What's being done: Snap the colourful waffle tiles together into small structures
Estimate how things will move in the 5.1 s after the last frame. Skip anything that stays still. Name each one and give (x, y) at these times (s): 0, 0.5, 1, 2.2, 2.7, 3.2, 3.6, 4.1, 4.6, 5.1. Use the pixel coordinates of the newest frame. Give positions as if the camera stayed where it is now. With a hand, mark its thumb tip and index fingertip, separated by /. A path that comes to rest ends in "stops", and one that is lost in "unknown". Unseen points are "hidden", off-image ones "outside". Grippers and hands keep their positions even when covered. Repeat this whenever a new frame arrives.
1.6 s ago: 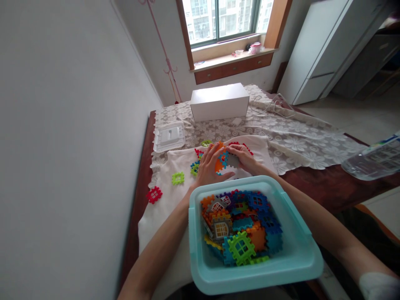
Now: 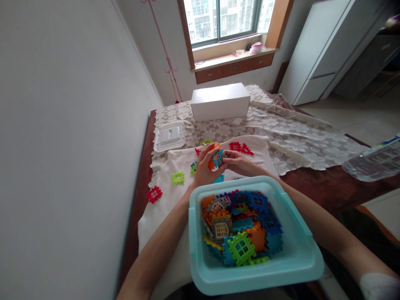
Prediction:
orange, blue and grey tile structure: (217, 158) (218, 159) (220, 158) (220, 161) (221, 150) (223, 151) (223, 152) (224, 153) (222, 153) (220, 155)
left hand: (229, 163)/(221, 147) (228, 162)/(225, 149) (225, 161)/(226, 149) (223, 164)/(230, 154) (220, 159)/(215, 145) (219, 158)/(219, 152) stops
right hand: (223, 161)/(219, 157) (222, 164)/(217, 160) (220, 164)/(216, 160) (219, 165)/(217, 163) (221, 161)/(218, 155) (223, 154)/(218, 155) (221, 157)/(220, 156) (221, 158)/(222, 157) (226, 148)/(226, 152) (223, 152)/(221, 149)

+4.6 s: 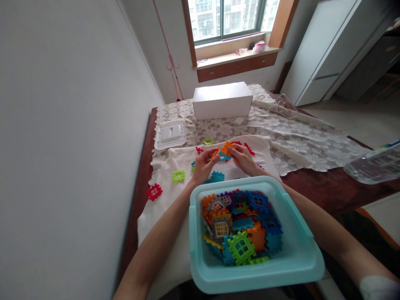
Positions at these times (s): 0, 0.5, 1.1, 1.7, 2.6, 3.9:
orange, blue and grey tile structure: (223, 152) (222, 154) (220, 154) (218, 155) (215, 157) (217, 154)
right hand: (227, 147)/(227, 152) (225, 152)/(222, 148) (224, 152)/(219, 147) (223, 157)/(217, 148) (220, 156)/(215, 150) (220, 155)/(213, 153)

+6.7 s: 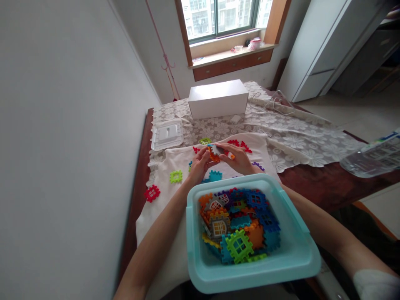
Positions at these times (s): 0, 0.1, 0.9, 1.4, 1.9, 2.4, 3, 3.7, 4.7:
orange, blue and grey tile structure: (213, 153) (215, 154) (212, 152) (197, 148) (205, 149) (210, 153) (211, 154) (215, 157) (215, 159)
red waffle tile: (246, 148) (246, 148) (246, 148) (242, 142) (243, 143) (224, 151) (221, 153) stops
left hand: (211, 150)/(213, 146) (210, 150)/(213, 148) (220, 159)/(211, 141) (200, 147)/(198, 143) (214, 154)/(204, 139) (221, 158)/(212, 141) (216, 156)/(213, 144) (213, 152)/(220, 158) (213, 152)/(219, 159)
right hand: (219, 157)/(214, 147) (218, 154)/(213, 148) (219, 151)/(220, 153) (236, 140)/(233, 141) (242, 149)/(238, 142) (225, 146)/(223, 142) (220, 151)/(221, 145) (220, 154)/(221, 146) (215, 157)/(212, 153)

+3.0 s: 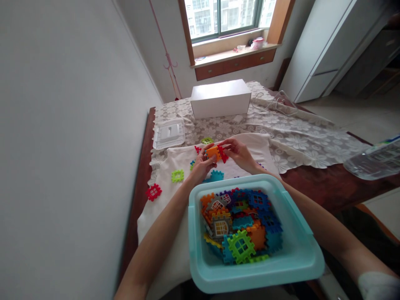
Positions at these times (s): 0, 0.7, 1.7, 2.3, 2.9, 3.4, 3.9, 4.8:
left hand: (218, 156)/(214, 144) (214, 151)/(222, 157) (215, 152)/(220, 159) (226, 164)/(220, 152) (216, 153)/(209, 147) (217, 154)/(211, 147) stops
right hand: (222, 151)/(222, 145) (221, 154)/(222, 146) (217, 157)/(214, 153) (221, 154)/(222, 145) (218, 158)/(218, 145) (219, 157)/(217, 147) (219, 156)/(217, 148) (220, 153)/(219, 146)

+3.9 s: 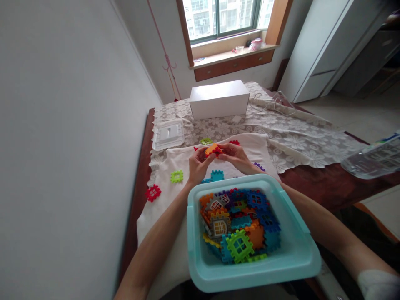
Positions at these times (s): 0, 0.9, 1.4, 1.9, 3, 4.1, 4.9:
red waffle tile: (216, 152) (216, 153) (213, 154) (211, 151) (211, 152) (208, 150) (205, 150)
right hand: (218, 157)/(216, 149) (219, 154)/(218, 146) (218, 158)/(221, 151) (217, 161)/(218, 153) (218, 152)/(217, 151) (218, 160)/(218, 147) (214, 165)/(215, 152)

